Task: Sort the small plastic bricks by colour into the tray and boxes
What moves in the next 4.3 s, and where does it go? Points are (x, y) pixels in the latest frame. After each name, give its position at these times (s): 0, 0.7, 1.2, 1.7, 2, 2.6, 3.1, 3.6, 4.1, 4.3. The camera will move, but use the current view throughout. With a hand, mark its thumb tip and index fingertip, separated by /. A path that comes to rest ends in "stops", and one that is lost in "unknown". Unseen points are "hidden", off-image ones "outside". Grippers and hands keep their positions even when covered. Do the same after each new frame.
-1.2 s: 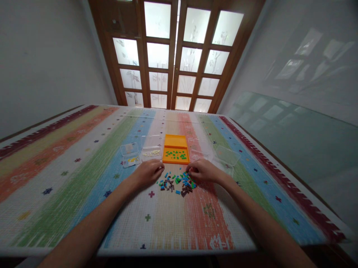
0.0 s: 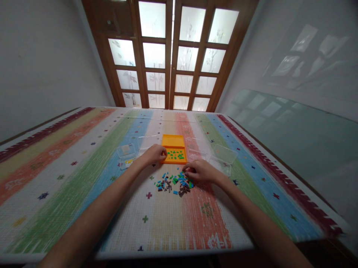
left hand: (163, 157)/(166, 158) (164, 155)/(167, 156) (163, 156)/(166, 157) (162, 157)/(166, 159) (163, 157)/(166, 159) (164, 157)/(167, 158) (161, 159)/(163, 159) (158, 169)/(161, 168) stops

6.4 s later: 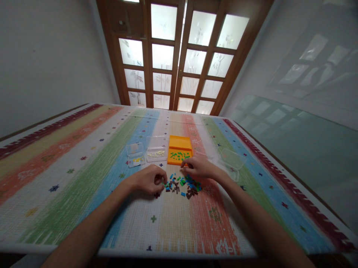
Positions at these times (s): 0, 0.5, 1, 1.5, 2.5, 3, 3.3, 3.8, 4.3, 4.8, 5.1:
small green brick: hidden hidden (177, 176) (179, 176) (184, 157) (182, 157) (182, 157) (183, 157) hidden hidden hidden
small green brick: hidden hidden hidden hidden hidden hidden hidden hidden hidden (174, 179) (177, 167)
left hand: (159, 187)/(164, 188) (164, 187)/(164, 185) (165, 188)/(167, 188) (165, 184)/(167, 187) (164, 174)/(166, 178) stops
right hand: (185, 170)/(181, 170) (184, 178)/(177, 180) (180, 177)/(177, 179) (183, 175)/(178, 178) (186, 157)/(185, 158) (184, 157)/(182, 157) (184, 157)/(182, 158) (185, 156)/(183, 157) (179, 180)/(177, 179) (178, 179)/(174, 181) (180, 168)/(178, 169)

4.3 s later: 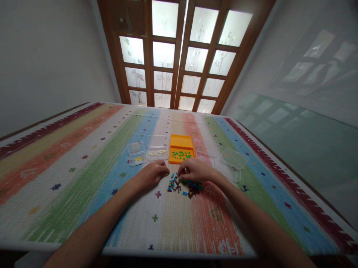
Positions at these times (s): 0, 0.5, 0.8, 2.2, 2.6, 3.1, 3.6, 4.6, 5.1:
small green brick: hidden hidden hidden hidden (167, 165) (170, 156) (172, 157) hidden hidden
small green brick: hidden (175, 178) (178, 166) (168, 173) (177, 160) (176, 155) (179, 155) hidden hidden
small green brick: hidden hidden hidden hidden hidden hidden hidden (187, 171) (183, 156)
left hand: (165, 173)/(170, 177) (166, 173)/(169, 178) (166, 173)/(169, 177) (164, 173)/(165, 176) (167, 167)/(167, 171) (169, 158)/(170, 161) (170, 158)/(173, 160) (179, 183)/(182, 185) (179, 185)/(181, 186)
right hand: (181, 179)/(178, 178) (179, 178)/(176, 180) (181, 167)/(179, 168) (171, 173)/(170, 174) (178, 161)/(176, 162) (179, 156)/(176, 156) (183, 156)/(178, 155) (189, 172)/(186, 174) (184, 156)/(183, 158)

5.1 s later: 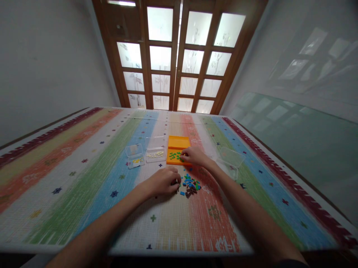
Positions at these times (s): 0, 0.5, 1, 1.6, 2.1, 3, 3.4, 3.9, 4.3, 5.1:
small green brick: hidden hidden (181, 181) (173, 158) (175, 157) hidden hidden hidden hidden hidden
small green brick: hidden hidden hidden hidden (183, 175) (183, 153) (180, 153) (185, 153) (185, 154) hidden
left hand: (177, 186)/(179, 187) (176, 186)/(179, 187) (176, 185)/(179, 187) (172, 160)/(172, 162) (173, 158)/(175, 159) (182, 155)/(181, 156) (181, 152)/(179, 155) (172, 152)/(177, 152) (170, 152)/(173, 152) (171, 152)/(174, 153)
right hand: (182, 157)/(181, 159) (185, 165)/(184, 166) (190, 176)/(184, 178) (186, 175)/(184, 178) (186, 176)/(184, 178) (182, 153)/(181, 158) (180, 154)/(180, 155) (188, 154)/(186, 155) (189, 154)/(187, 156) (192, 157)/(189, 156)

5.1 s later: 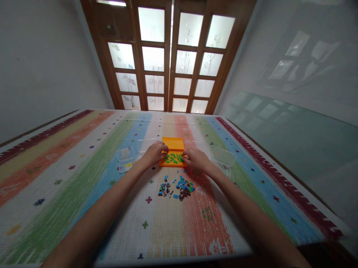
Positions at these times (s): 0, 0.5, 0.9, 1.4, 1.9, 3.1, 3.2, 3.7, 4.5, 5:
small green brick: hidden hidden hidden (190, 182) (189, 177) (179, 156) hidden hidden hidden hidden
small green brick: hidden hidden hidden hidden hidden hidden hidden (163, 188) (167, 161) (170, 157)
left hand: (165, 154)/(167, 155) (165, 151)/(170, 152) (166, 153)/(170, 155) (167, 153)/(170, 154) (165, 151)/(168, 154) (158, 177)/(163, 179) (158, 182)/(164, 183) (159, 189)/(164, 193) (163, 163)/(166, 164) (166, 161)/(169, 160)
right hand: (185, 158)/(183, 158) (192, 166)/(189, 167) (193, 178)/(189, 181) (193, 183)/(190, 186) (194, 176)/(190, 178) (181, 155)/(179, 157) (182, 159)/(179, 161) (190, 180)/(184, 182) (189, 180)/(185, 182) (187, 180)/(183, 183)

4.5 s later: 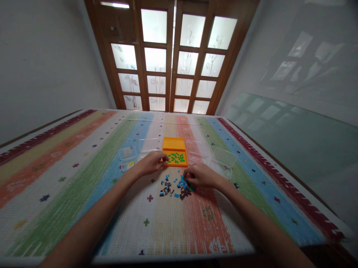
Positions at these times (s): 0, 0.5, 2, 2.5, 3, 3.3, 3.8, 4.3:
small green brick: hidden hidden hidden hidden hidden (184, 176) (186, 166) (182, 159)
left hand: (164, 163)/(167, 164) (167, 161)/(170, 160) (168, 161)/(168, 165) (174, 167)/(176, 169) (178, 178)/(180, 180) (182, 181)/(181, 184) stops
right hand: (190, 179)/(186, 182) (188, 180)/(184, 182) (186, 179)/(180, 180) (185, 180)/(180, 181) (189, 179)/(183, 181) (188, 179)/(184, 181) (188, 168)/(185, 169) (184, 161)/(182, 161)

